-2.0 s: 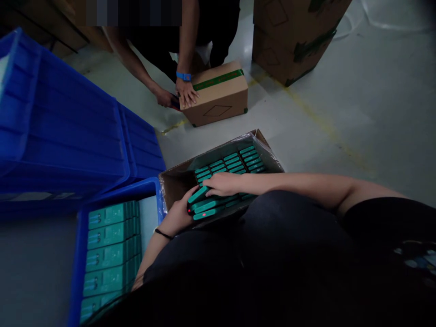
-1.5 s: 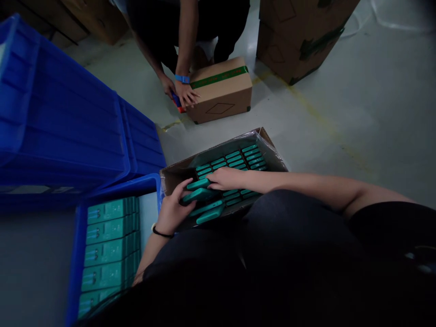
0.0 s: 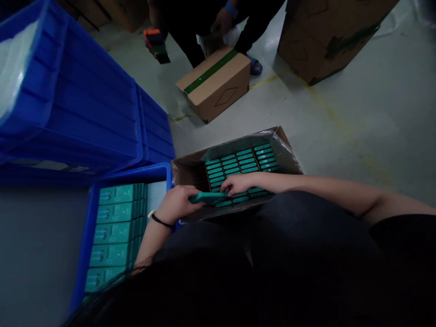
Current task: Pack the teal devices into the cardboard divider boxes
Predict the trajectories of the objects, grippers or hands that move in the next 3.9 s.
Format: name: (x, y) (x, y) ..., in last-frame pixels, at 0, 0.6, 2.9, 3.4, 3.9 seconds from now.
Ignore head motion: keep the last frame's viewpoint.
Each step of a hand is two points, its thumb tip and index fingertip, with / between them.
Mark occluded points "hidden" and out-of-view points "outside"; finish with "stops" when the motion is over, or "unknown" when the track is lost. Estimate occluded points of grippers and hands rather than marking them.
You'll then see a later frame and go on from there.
left hand: (203, 205)/(207, 202) (217, 204)/(221, 197) outside unknown
right hand: (230, 198)/(222, 196) (227, 189)/(223, 185) outside/(219, 286) unknown

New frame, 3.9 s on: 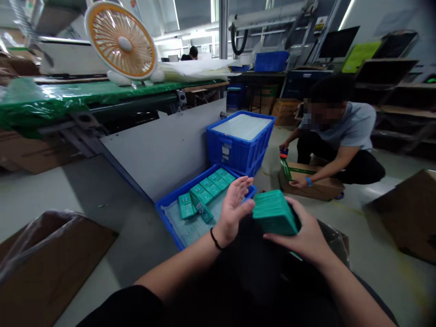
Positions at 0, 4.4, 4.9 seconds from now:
stack of teal devices: (274, 213) (304, 223) (303, 223)
left hand: (255, 203)/(250, 183) (276, 199)/(286, 208) (276, 199)/(282, 210)

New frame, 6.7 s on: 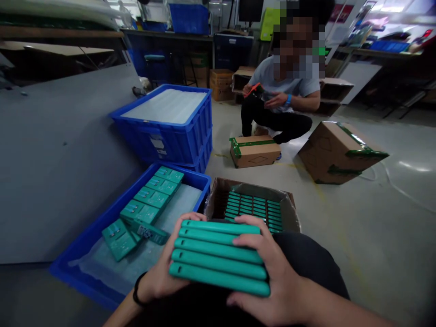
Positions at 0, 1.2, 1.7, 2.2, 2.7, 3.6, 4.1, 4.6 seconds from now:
stack of teal devices: (219, 255) (221, 188) (221, 186) (221, 185) stops
single teal device: hidden hidden hidden hidden hidden (235, 212) (232, 203) hidden
left hand: (207, 266)/(199, 219) (208, 220)/(211, 216) stops
right hand: (235, 304)/(240, 241) (222, 191)/(216, 182) (222, 189)/(223, 185) (224, 189)/(224, 185) (222, 193)/(227, 190) (229, 209)/(224, 193) (227, 209)/(227, 199) (223, 198)/(224, 193)

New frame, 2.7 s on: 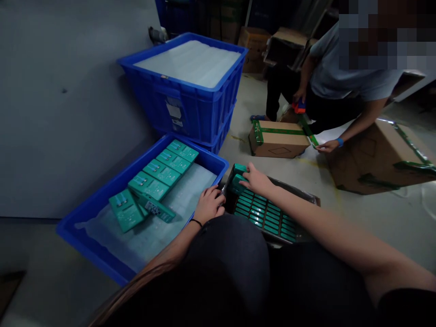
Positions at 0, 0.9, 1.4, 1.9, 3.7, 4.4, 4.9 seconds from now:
single teal device: hidden (249, 204) (247, 193) hidden hidden hidden hidden
left hand: (221, 207)/(225, 203) (221, 207)/(225, 203) (221, 207)/(225, 204) (221, 207)/(225, 204) (129, 206)/(117, 209) (133, 225)/(134, 220) unknown
right hand: (241, 181)/(245, 179) (243, 199)/(240, 181) (240, 198)/(241, 188) (238, 186)/(239, 181) (267, 269)/(252, 226) (273, 277)/(256, 230) (270, 280)/(255, 234)

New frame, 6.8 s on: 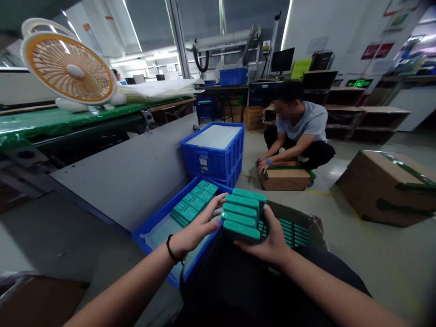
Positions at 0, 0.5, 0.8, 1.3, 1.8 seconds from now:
stack of teal devices: (243, 215) (239, 230) (247, 248) (257, 215) (255, 216)
left hand: (219, 221)/(231, 200) (239, 235)/(248, 216) (224, 245)/(277, 255) (263, 248)/(239, 194) (263, 247)/(240, 200)
right hand: (237, 242)/(250, 206) (281, 228)/(246, 203) (277, 242)/(234, 207) (243, 237)/(262, 195) (254, 234)/(257, 224)

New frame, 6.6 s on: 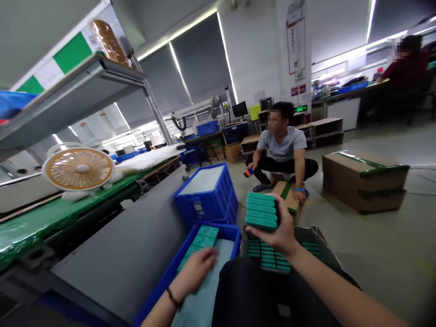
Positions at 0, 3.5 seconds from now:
stack of teal devices: (262, 212) (290, 215)
left hand: (219, 244)/(221, 243) (262, 214)/(273, 217)

